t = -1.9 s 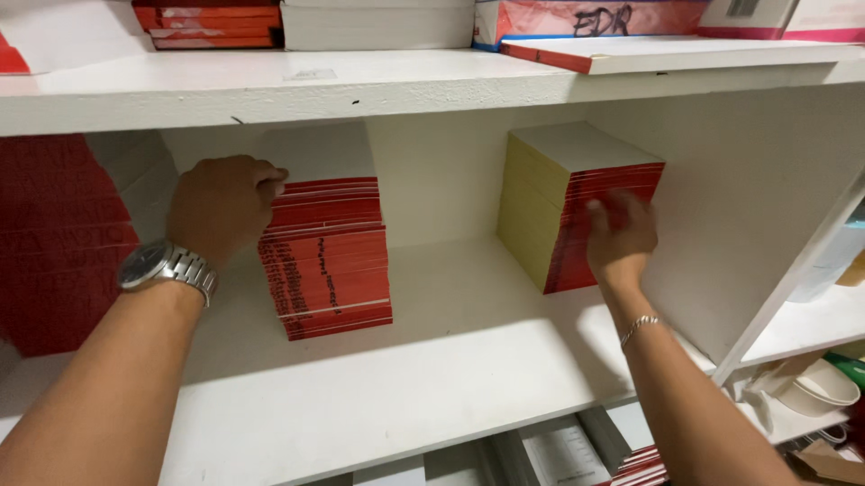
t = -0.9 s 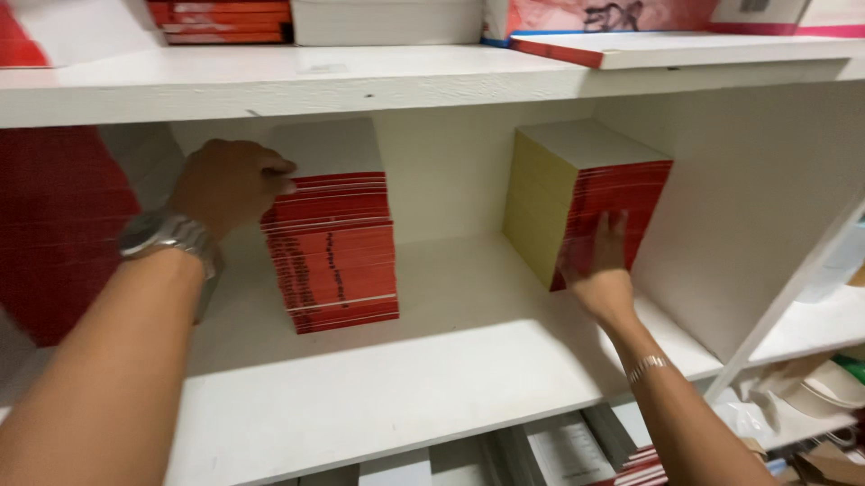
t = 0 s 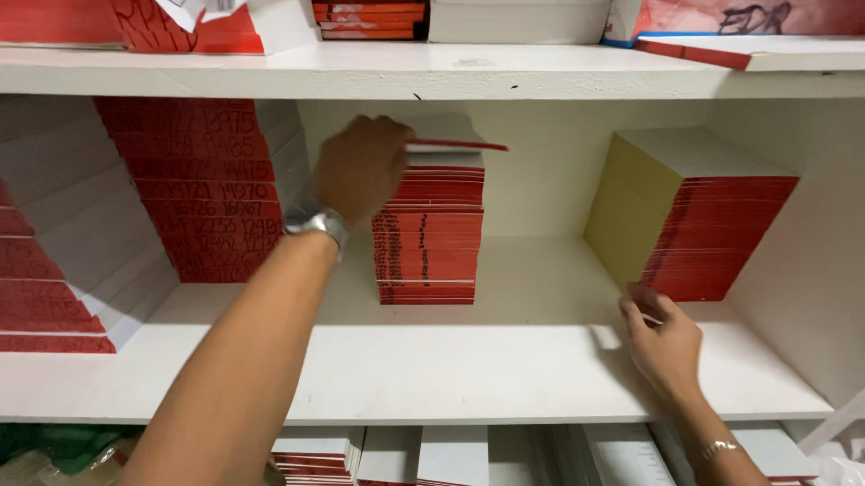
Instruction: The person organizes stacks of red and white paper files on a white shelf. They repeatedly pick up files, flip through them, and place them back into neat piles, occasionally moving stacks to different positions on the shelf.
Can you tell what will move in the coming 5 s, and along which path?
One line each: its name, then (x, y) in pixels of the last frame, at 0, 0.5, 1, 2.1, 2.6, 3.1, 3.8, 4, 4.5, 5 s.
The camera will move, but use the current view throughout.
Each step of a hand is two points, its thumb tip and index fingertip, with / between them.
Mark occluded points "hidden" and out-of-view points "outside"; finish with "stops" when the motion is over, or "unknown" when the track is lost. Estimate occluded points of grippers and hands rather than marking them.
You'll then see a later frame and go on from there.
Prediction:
thin white pad with red spine: (435, 135) (469, 153) (558, 146) (723, 151) (714, 145) (709, 143) (692, 145) stops
left hand: (402, 147)/(410, 135) (457, 193)/(476, 154) (432, 187)/(416, 165) (433, 188)/(417, 164) (432, 186)/(418, 162) (416, 167)/(403, 158) (406, 169)/(400, 158) (403, 157)/(397, 164) (366, 158)/(372, 161) (438, 185)/(437, 170)
right hand: (621, 299)/(633, 286) (500, 163)/(490, 183) (583, 165)/(595, 153) (717, 156)/(846, 149) (707, 157)/(806, 152) (718, 159)/(786, 153) (607, 280)/(626, 266) (592, 292)/(610, 277) (590, 296)/(600, 283) (533, 188)/(509, 206)

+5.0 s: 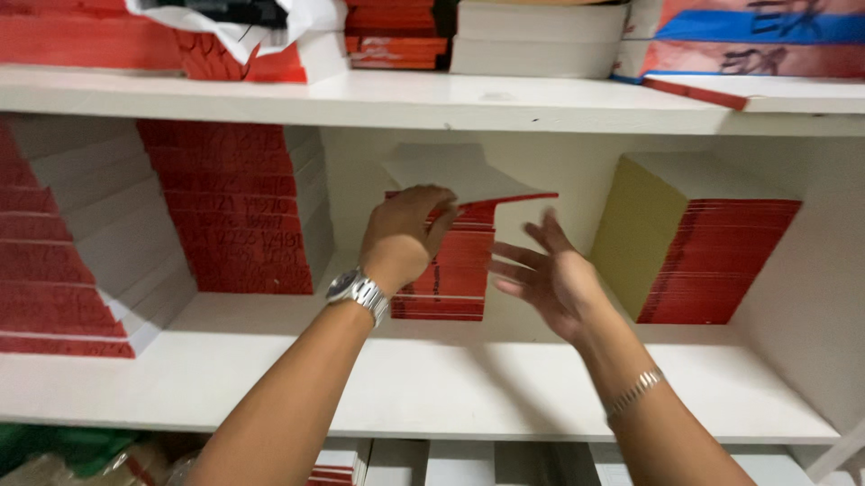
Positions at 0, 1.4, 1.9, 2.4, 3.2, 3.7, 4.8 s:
thin white pad with red spine: (462, 175) (729, 175) (717, 172) (707, 172) stops
thin white pad with red spine: hidden (451, 168) (451, 168) (451, 168) (445, 165) (443, 163) (537, 186)
left hand: (455, 207)/(453, 193) (435, 221)/(421, 194) (432, 219)/(420, 193) (420, 201)/(415, 193) (422, 185)/(415, 180) (408, 177)/(411, 174) (455, 240)/(453, 195)
right hand: (546, 213)/(521, 229) (756, 177)/(777, 183) (726, 184)/(792, 179) (714, 187)/(758, 191) (599, 331)/(602, 323) (598, 336)/(594, 334) (569, 209)/(586, 201)

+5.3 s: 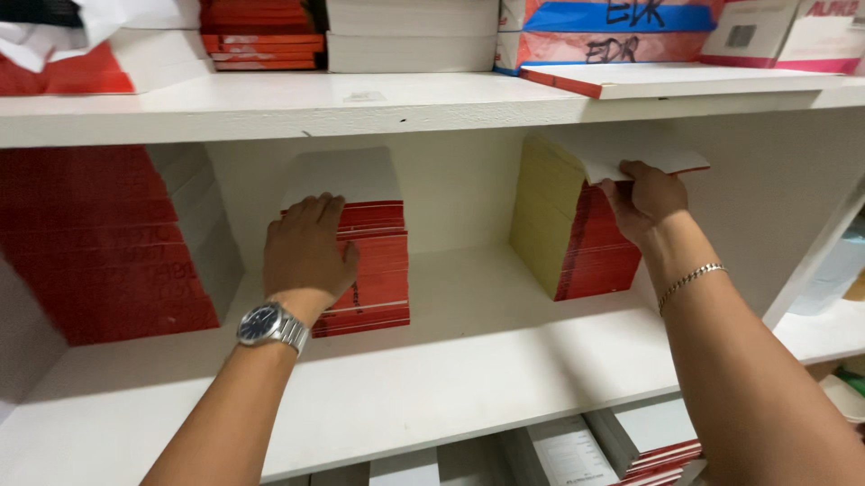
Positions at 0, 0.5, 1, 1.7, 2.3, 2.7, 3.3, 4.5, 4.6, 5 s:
thin white pad with red spine: (624, 151) (612, 155) (599, 149) (588, 151) (588, 151) (588, 151) (588, 151) hidden hidden hidden
thin white pad with red spine: (343, 177) (343, 177) (343, 177) (343, 177) (309, 187) (316, 187) (325, 188) (588, 149) (612, 147) (618, 145)
left hand: (351, 246)/(340, 203) (353, 245)/(343, 204) (353, 248)/(343, 205) (331, 223)/(335, 199) (306, 214)/(315, 195) (305, 211)/(316, 196) (322, 209)/(332, 206) (343, 245)/(322, 204) stops
right hand: (635, 164)/(637, 174) (622, 163)/(695, 172) (608, 157)/(627, 161) (554, 260)/(562, 240) (481, 322)/(479, 313) (481, 320)/(478, 316) (451, 310)/(457, 308) (603, 163)/(606, 163) (629, 153)/(634, 152) (614, 159)/(719, 143)

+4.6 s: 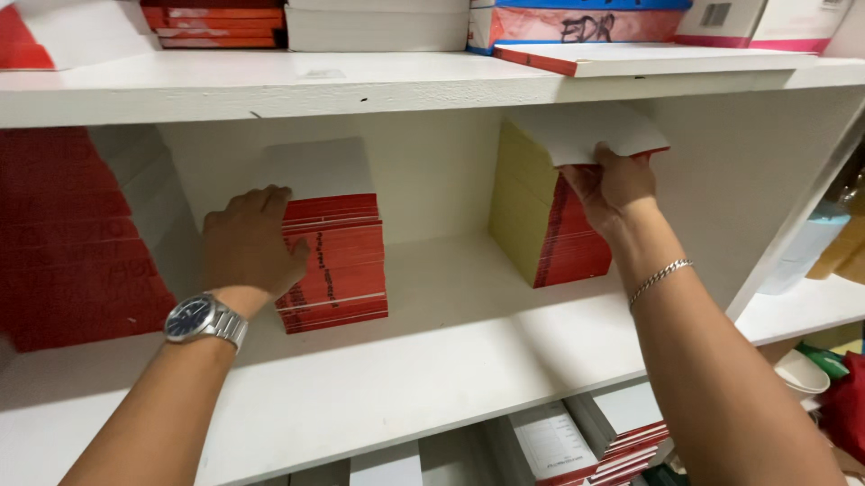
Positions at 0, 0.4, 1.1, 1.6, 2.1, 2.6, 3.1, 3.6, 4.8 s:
thin white pad with red spine: (316, 169) (316, 169) (316, 169) (316, 169) (311, 171) (307, 169) (302, 178) (326, 211) (590, 133)
left hand: (308, 241)/(287, 195) (312, 241)/(290, 197) (310, 239)/(287, 196) (283, 209)/(280, 194) (286, 205)/(284, 195) (260, 199)/(270, 183) (296, 220)/(291, 211) (323, 276)/(248, 247) (341, 325)/(319, 286)
right hand: (600, 140)/(605, 138) (585, 146)/(688, 129) (525, 201)/(559, 148) (525, 221)/(558, 167) (472, 336)/(475, 311) (475, 333)/(477, 313) (408, 278)/(411, 264) (350, 234)/(362, 231) (685, 152)/(641, 145)

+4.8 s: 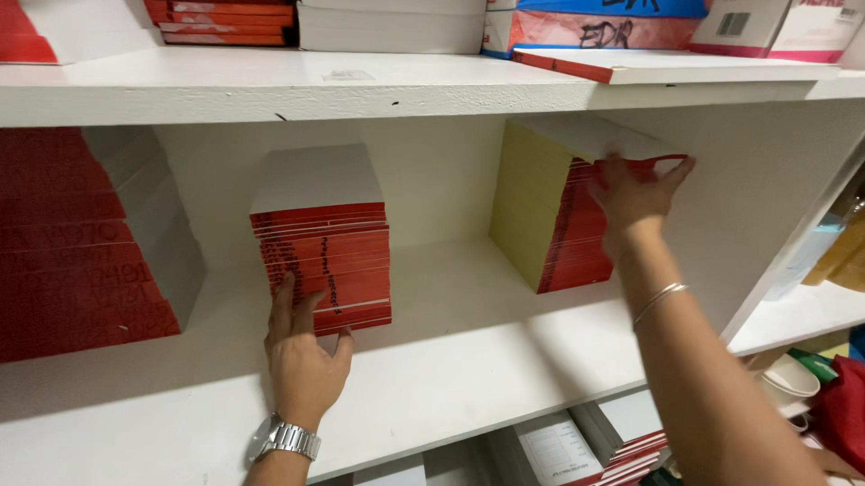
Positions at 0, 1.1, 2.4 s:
thin white pad with red spine: (597, 139) (585, 135) (580, 134)
right hand: (697, 161)/(648, 152) (582, 155)/(588, 149) (521, 205)/(597, 174)

